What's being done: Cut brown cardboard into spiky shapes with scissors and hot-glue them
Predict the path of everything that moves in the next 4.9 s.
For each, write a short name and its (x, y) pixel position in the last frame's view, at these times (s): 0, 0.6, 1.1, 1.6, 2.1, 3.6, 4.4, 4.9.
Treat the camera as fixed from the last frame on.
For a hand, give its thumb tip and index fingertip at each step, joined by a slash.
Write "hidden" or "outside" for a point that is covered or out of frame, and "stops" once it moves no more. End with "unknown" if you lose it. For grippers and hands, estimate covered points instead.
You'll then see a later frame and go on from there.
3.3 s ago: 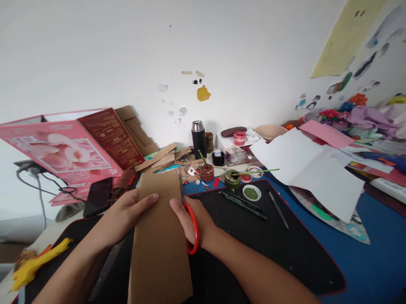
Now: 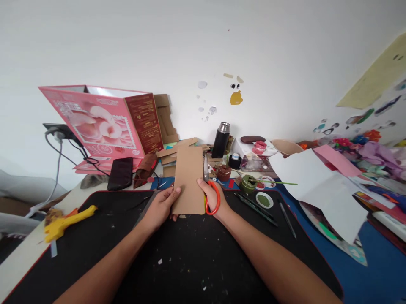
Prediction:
brown cardboard rectangle: (189, 181) (192, 184) (191, 184) (173, 170) (144, 159) (183, 190) (169, 150) (170, 143)
red and yellow scissors: hidden (211, 195) (211, 195) (208, 196) (199, 203) (204, 193) (204, 198) (201, 202)
left hand: (187, 188)/(182, 200) (189, 191)/(185, 201) (187, 189)/(186, 201) (177, 183)/(172, 184) (148, 171)/(145, 173) (181, 195)/(177, 202) (172, 157)/(166, 163) (175, 149)/(169, 154)

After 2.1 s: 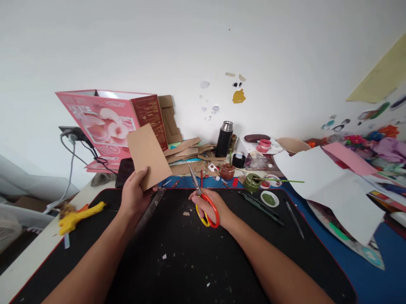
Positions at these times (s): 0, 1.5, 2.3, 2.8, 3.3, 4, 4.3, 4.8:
brown cardboard rectangle: (148, 157) (186, 187) (172, 148) (173, 142) (170, 143) (190, 150) (187, 149) (185, 149)
red and yellow scissors: (202, 200) (207, 191) (207, 195) (204, 199) (206, 197) (216, 191) stops
left hand: (152, 168)/(149, 170) (183, 191)/(181, 199) (175, 155)/(170, 161) (178, 147)/(173, 152) (185, 150)/(180, 153) (205, 161)/(197, 175) stops
right hand: (189, 197)/(190, 200) (197, 180)/(201, 191) (201, 181)/(190, 193) (202, 185)/(185, 196) (197, 185)/(185, 193) (207, 175)/(202, 186) (211, 175)/(211, 192) (210, 175)/(207, 187)

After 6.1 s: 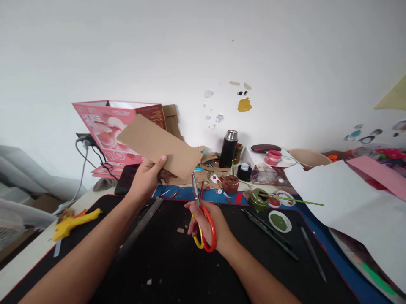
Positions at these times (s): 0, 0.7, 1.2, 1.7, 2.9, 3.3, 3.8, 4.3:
brown cardboard rectangle: (160, 147) (167, 152) (160, 148) (160, 148) hidden (162, 150) (163, 150) hidden
left hand: (170, 156)/(167, 168) (168, 156)/(166, 165) (161, 153)/(159, 161) (160, 153)/(156, 161) unknown
right hand: (188, 202)/(182, 211) (187, 209)/(181, 210) (186, 214)/(177, 209) (184, 213)/(178, 209) (185, 212)/(179, 210) (188, 217)/(178, 208) (188, 220)/(176, 208) (184, 215)/(178, 210)

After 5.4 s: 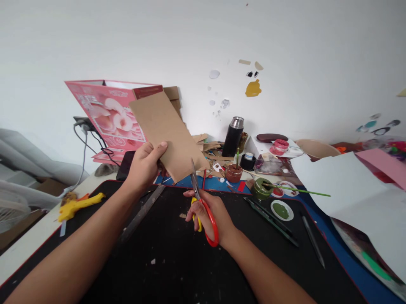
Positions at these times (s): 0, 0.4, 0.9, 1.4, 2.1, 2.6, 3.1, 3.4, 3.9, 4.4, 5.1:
brown cardboard rectangle: (167, 136) (168, 136) (168, 136) (168, 136) (167, 135) (168, 137) (170, 140) (171, 140) (169, 139) (172, 141) (175, 144)
left hand: (168, 142)/(167, 148) (169, 143)/(167, 150) (170, 142)/(167, 150) (170, 143)/(167, 151) (169, 143)/(165, 152) (171, 144)/(168, 153) (172, 145)/(169, 152) (171, 146)/(169, 153) (171, 144)/(167, 153) (175, 147)/(170, 160) (176, 148)/(173, 159)
right hand: (188, 200)/(182, 196) (188, 200)/(182, 196) (187, 200)/(182, 196) (188, 198)/(182, 196) (187, 197)/(183, 197) (190, 194)/(189, 204) (190, 193)/(190, 206) (189, 193)/(190, 206) (183, 202)/(184, 202) (187, 198)/(185, 203) (192, 192)/(190, 206)

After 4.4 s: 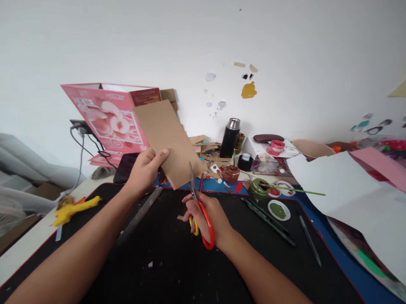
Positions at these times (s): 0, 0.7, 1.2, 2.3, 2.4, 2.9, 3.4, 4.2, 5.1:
brown cardboard rectangle: (168, 144) (172, 146) (172, 149) (166, 148) (166, 149) (165, 150) (166, 151) (171, 154) (169, 153)
left hand: (172, 149)/(167, 162) (173, 150)/(170, 161) (173, 152)/(170, 159) (171, 148)/(172, 148) (171, 149)/(172, 149) (172, 149)/(171, 152) stops
right hand: (184, 200)/(182, 205) (188, 194)/(187, 207) (187, 193)/(187, 210) (181, 200)/(183, 209) (180, 202)/(183, 210) (176, 211)/(178, 205) (175, 211)/(179, 206) (185, 199)/(191, 213) (178, 204)/(182, 208)

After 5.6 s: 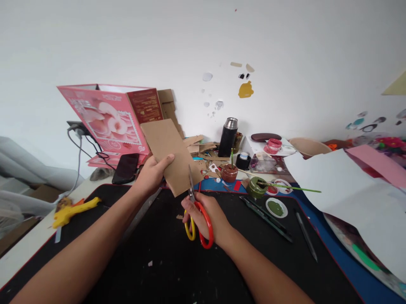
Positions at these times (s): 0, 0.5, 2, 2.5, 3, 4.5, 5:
right hand: (179, 199)/(182, 207) (183, 195)/(188, 209) (186, 197)/(192, 211) (186, 197)/(191, 210) (174, 206)/(183, 206) (173, 208)/(182, 202) (180, 200)/(185, 208)

